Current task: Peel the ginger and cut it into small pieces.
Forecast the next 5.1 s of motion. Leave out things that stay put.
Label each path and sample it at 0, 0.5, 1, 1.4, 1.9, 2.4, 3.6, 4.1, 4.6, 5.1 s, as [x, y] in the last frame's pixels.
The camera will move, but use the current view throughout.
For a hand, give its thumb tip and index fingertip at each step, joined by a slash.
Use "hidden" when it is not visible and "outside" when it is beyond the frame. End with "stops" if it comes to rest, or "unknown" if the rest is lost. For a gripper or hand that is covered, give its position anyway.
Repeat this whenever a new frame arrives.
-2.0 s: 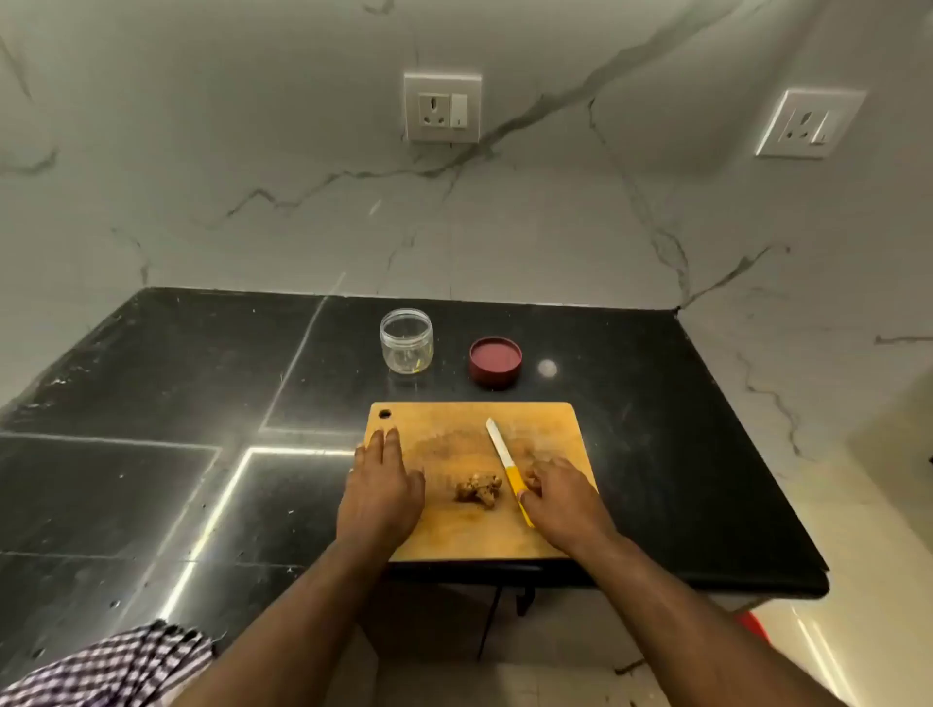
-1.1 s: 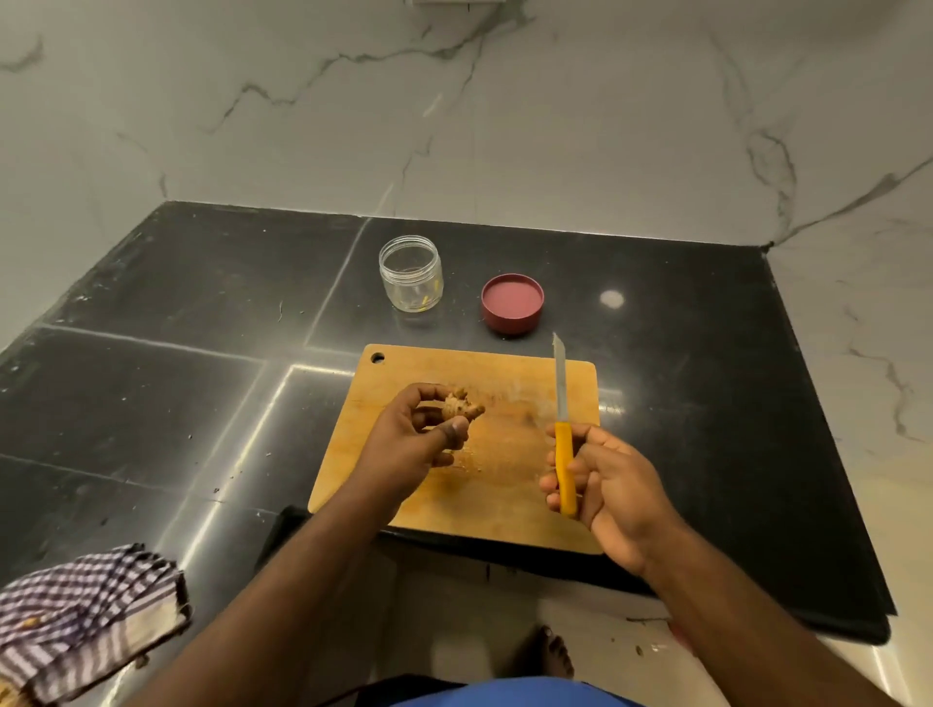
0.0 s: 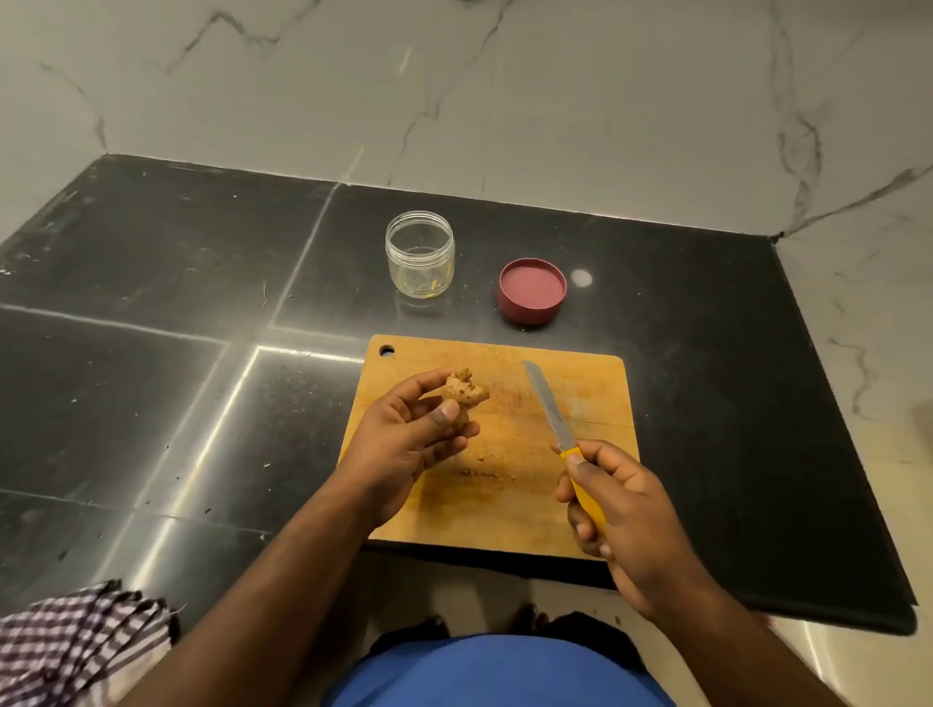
yellow-handled knife: [566, 443] [566, 465] [577, 473] [579, 479] [577, 487] [529, 488] [516, 476] [507, 462] [509, 467] [521, 479]
knobbly ginger root: [462, 395] [467, 406] [472, 426] [475, 442] stops
left hand: [454, 409]/[455, 373] [454, 427]/[459, 395] [451, 419]/[459, 393] [453, 434]/[452, 404] [477, 436]/[476, 406] stops
right hand: [571, 459]/[552, 454] [571, 489]/[561, 446] [580, 495]/[573, 454] [580, 509]/[577, 458] [582, 514]/[573, 459] [532, 513]/[528, 451] [520, 505]/[513, 442] [517, 489]/[505, 433] [518, 488]/[503, 436] [536, 512]/[521, 453]

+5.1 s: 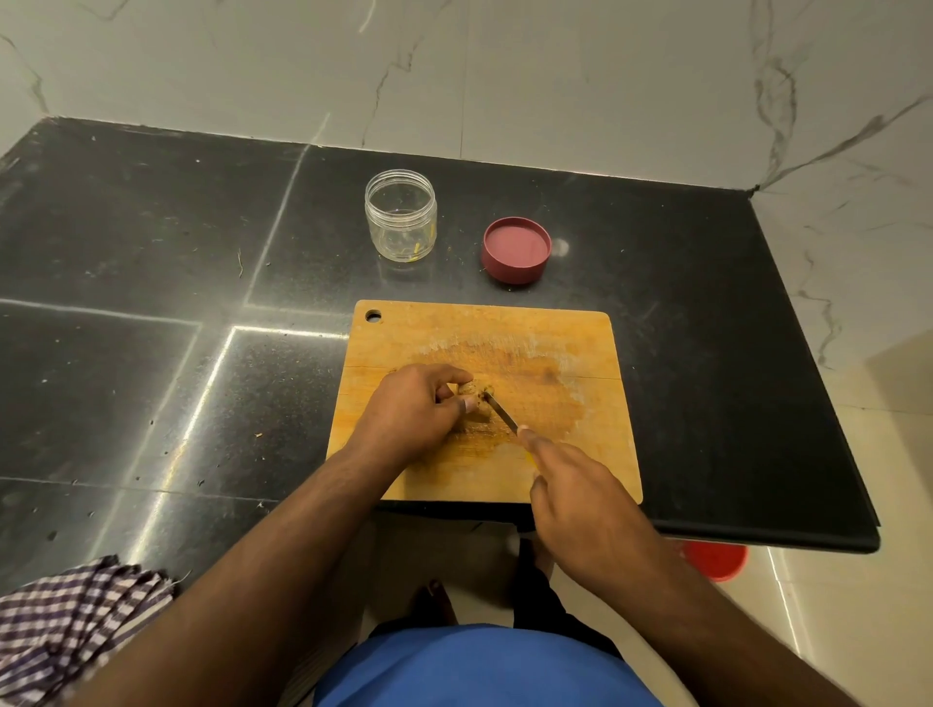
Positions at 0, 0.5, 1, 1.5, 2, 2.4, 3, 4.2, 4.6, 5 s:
yellow-handled knife: [518, 430] [562, 429] [590, 421] [598, 412] [580, 419] [558, 428] [537, 420] [525, 411] [521, 405] [527, 411]
left hand: [473, 390]/[470, 367] [475, 395]/[475, 361] [448, 384]/[478, 364] [457, 396]/[469, 371] [465, 413]/[470, 374] [476, 398]/[472, 368] stops
right hand: [534, 460]/[516, 406] [575, 453]/[558, 402] [605, 446]/[593, 396] [606, 437]/[598, 390] [586, 441]/[578, 394] [567, 448]/[555, 400] [547, 431]/[533, 387] [536, 418]/[510, 390] [552, 419]/[514, 392] [569, 443]/[523, 393]

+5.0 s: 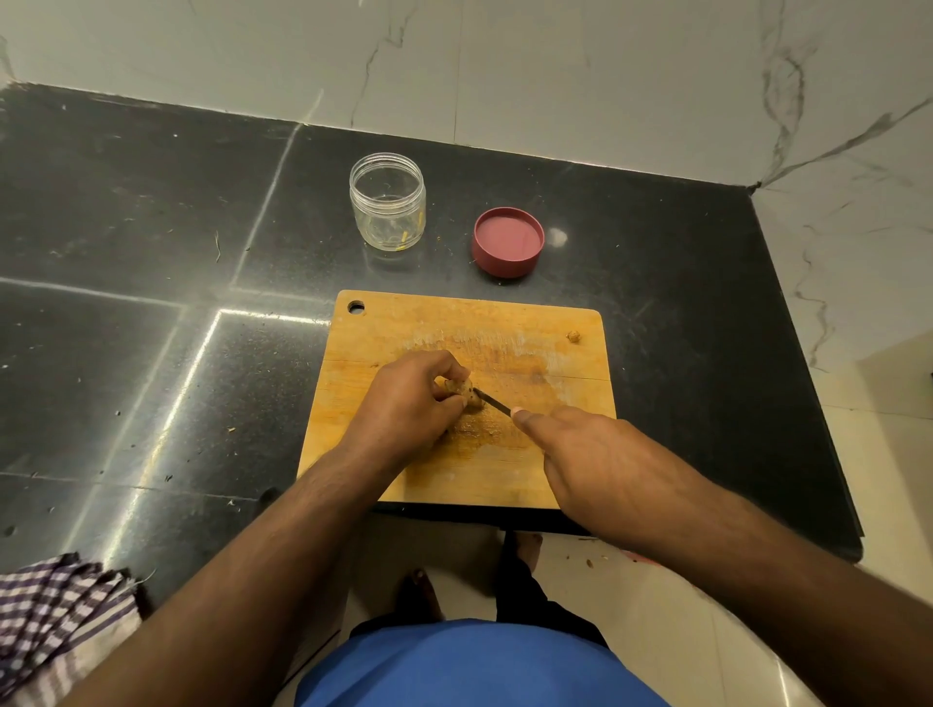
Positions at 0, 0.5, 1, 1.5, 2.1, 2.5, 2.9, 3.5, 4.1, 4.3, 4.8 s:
yellow-handled knife: [510, 414] [557, 407] [617, 377] [617, 404] [572, 431] [546, 430] [528, 429] [506, 424] [494, 415] [494, 411] [540, 428]
small round ginger knob: [573, 338] [573, 338] [575, 337] [593, 299] stops
left hand: [464, 394]/[469, 373] [463, 393]/[467, 371] [462, 392]/[465, 367] [467, 385]/[467, 362] [466, 387]/[455, 353] [469, 390]/[457, 363] [467, 405]/[450, 383] [473, 404]/[452, 389] stops
right hand: [552, 449]/[507, 395] [587, 449]/[558, 389] [623, 417]/[606, 368] [626, 427]/[614, 378] [581, 454]/[570, 404] [553, 451]/[546, 395] [536, 447]/[525, 390] [514, 444]/[499, 387] [506, 436]/[485, 380] [521, 445]/[491, 384] [560, 454]/[540, 405]

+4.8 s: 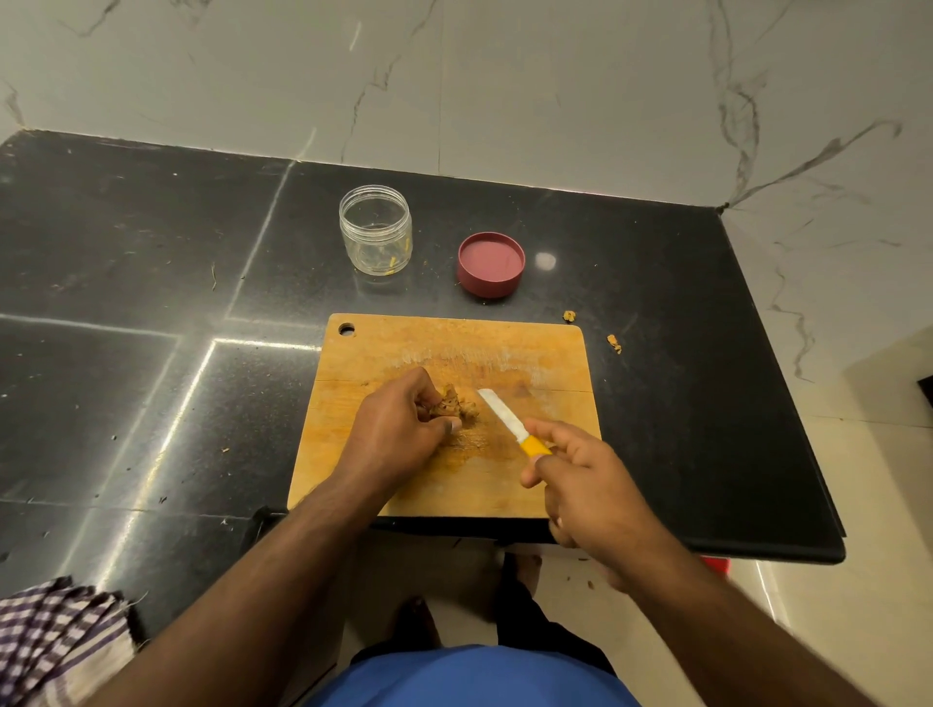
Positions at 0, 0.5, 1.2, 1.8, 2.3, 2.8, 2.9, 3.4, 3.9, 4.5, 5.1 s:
yellow-handled knife: [523, 437] [517, 440] [515, 443] [514, 438] [509, 433] [509, 430] [506, 435] [500, 440] [572, 380] [617, 362] [557, 409]
tiny round ginger slice: hidden hidden hidden hidden hidden [486, 396] [481, 402] [476, 405] [544, 337] [587, 369] [630, 400]
left hand: [458, 419]/[439, 407] [466, 418]/[453, 383] [464, 423]/[457, 395] [465, 421]/[461, 394] [463, 422]/[460, 395] [464, 422]/[454, 394] [465, 422]/[449, 397] [465, 425]/[447, 409] [467, 417]/[452, 385] [467, 402]/[452, 370] [445, 412]/[435, 374]
right hand: [542, 461]/[523, 415] [530, 459]/[519, 429] [527, 467]/[513, 429] [526, 458]/[513, 425] [521, 453]/[508, 421] [520, 454]/[509, 415] [521, 457]/[509, 416] [516, 458]/[499, 425] [592, 403]/[577, 367] [631, 377]/[622, 331] [566, 430]/[554, 383]

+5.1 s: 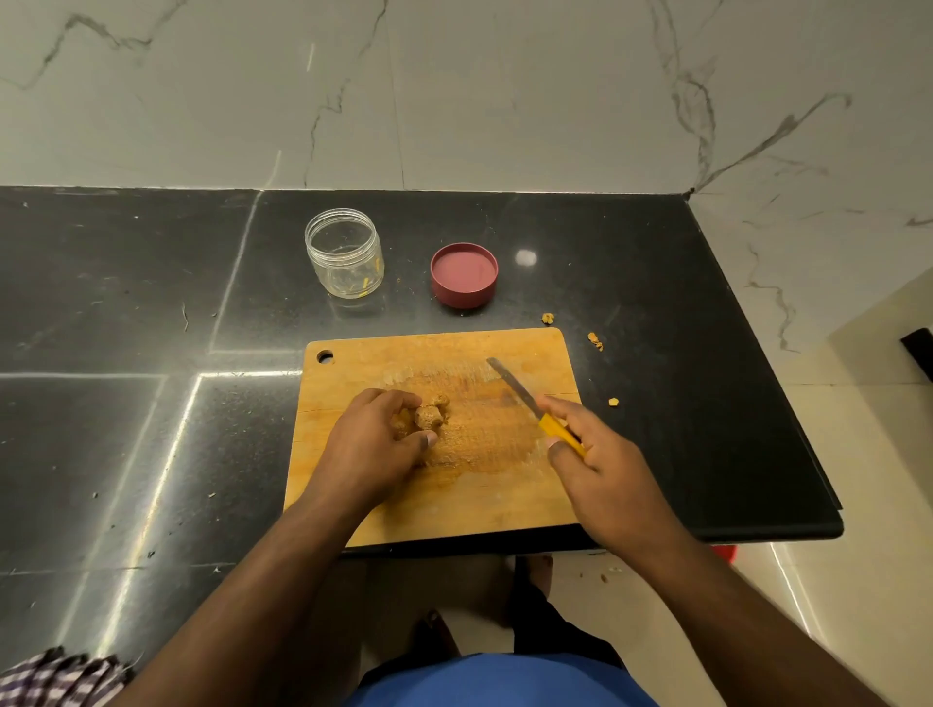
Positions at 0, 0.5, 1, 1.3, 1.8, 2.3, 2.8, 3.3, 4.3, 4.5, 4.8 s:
yellow-handled knife: [541, 417] [516, 438] [495, 447] [497, 443] [487, 437] [516, 435] [563, 408] [542, 414] [518, 437] [507, 449] [485, 453]
left hand: [431, 431]/[418, 393] [431, 442]/[422, 406] [439, 430]/[435, 394] [450, 410]/[437, 391] [449, 408]/[437, 391] [453, 412]/[435, 394] [428, 431]/[418, 388] [429, 429]/[416, 378] [428, 432]/[420, 386] [435, 430]/[419, 384] [442, 424]/[433, 397]
right hand: [552, 437]/[535, 391] [526, 458]/[510, 411] [504, 466]/[491, 418] [504, 460]/[492, 411] [497, 451]/[477, 405] [534, 469]/[517, 413] [572, 440]/[558, 386] [559, 435]/[538, 390] [527, 458]/[511, 409] [517, 468]/[499, 418] [495, 476]/[478, 422]

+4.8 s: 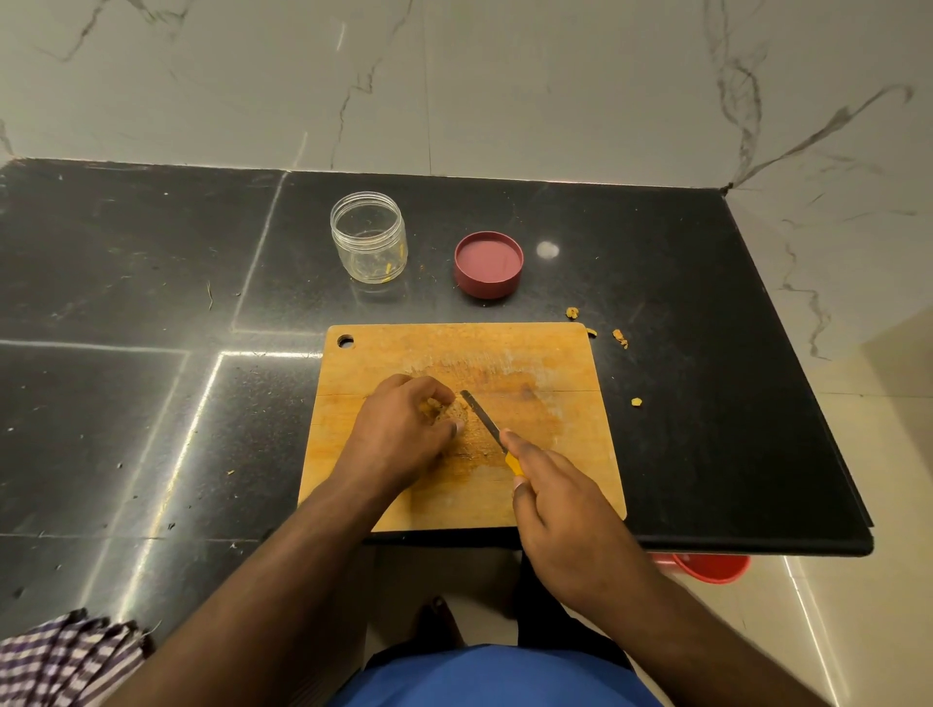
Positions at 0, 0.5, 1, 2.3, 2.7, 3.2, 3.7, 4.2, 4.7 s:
yellow-handled knife: [504, 448] [492, 444] [482, 435] [537, 443] [567, 453] [553, 445] [505, 456] [483, 442] [483, 440]
curved ginger slice: hidden hidden hidden [489, 423] [532, 391] [542, 392] stops
right hand: [514, 471]/[499, 415] [502, 475]/[484, 417] [493, 466]/[474, 408] [549, 479]/[534, 419] [576, 488]/[560, 432] [560, 468]/[545, 417] [514, 478]/[499, 422] [493, 475]/[474, 417] [497, 479]/[478, 420]

